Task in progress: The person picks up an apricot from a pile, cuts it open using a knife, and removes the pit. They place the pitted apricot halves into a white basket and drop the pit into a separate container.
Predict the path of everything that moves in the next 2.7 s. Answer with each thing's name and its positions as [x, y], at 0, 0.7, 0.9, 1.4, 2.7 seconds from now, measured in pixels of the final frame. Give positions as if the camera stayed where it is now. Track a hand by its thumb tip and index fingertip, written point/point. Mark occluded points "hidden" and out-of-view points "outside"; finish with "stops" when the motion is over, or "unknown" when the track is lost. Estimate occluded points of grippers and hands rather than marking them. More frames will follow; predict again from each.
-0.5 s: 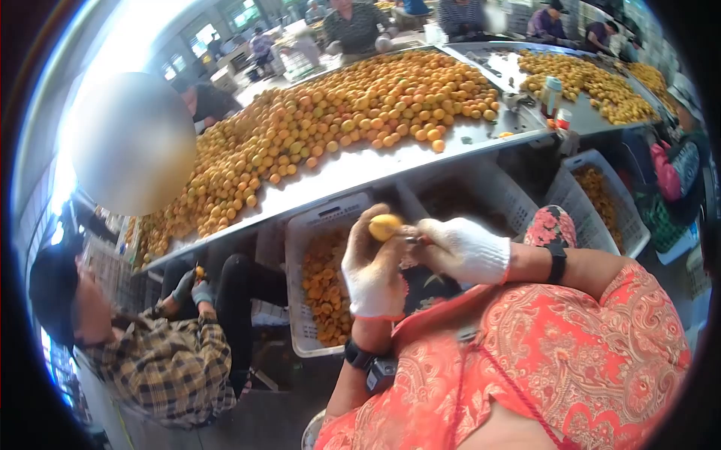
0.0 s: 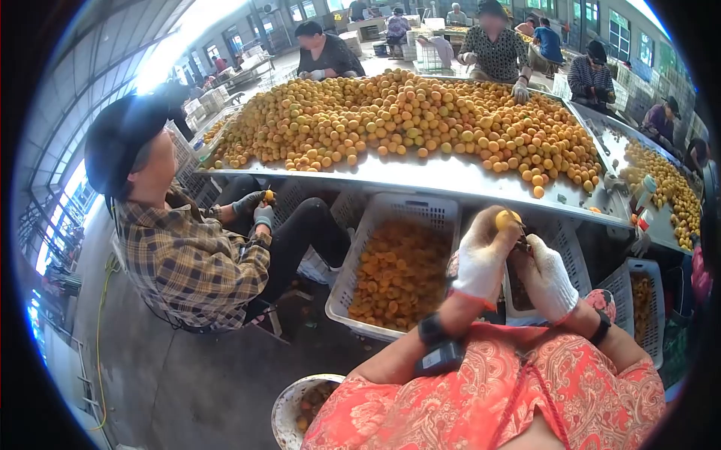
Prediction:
yellow-orange apricot: [507, 220] [508, 219] [498, 219] [520, 233] [475, 229]
small knife: [523, 238] [521, 239] [533, 234] [531, 200] [482, 202]
left hand: [510, 227]/[505, 209] [504, 219]/[513, 220] [499, 218]/[506, 218] [528, 242]/[522, 211] [479, 233]/[485, 214]
right hand: [517, 254]/[519, 256] [517, 254]/[520, 257] [529, 242]/[530, 249] [527, 218]/[527, 219] [478, 212]/[478, 227]

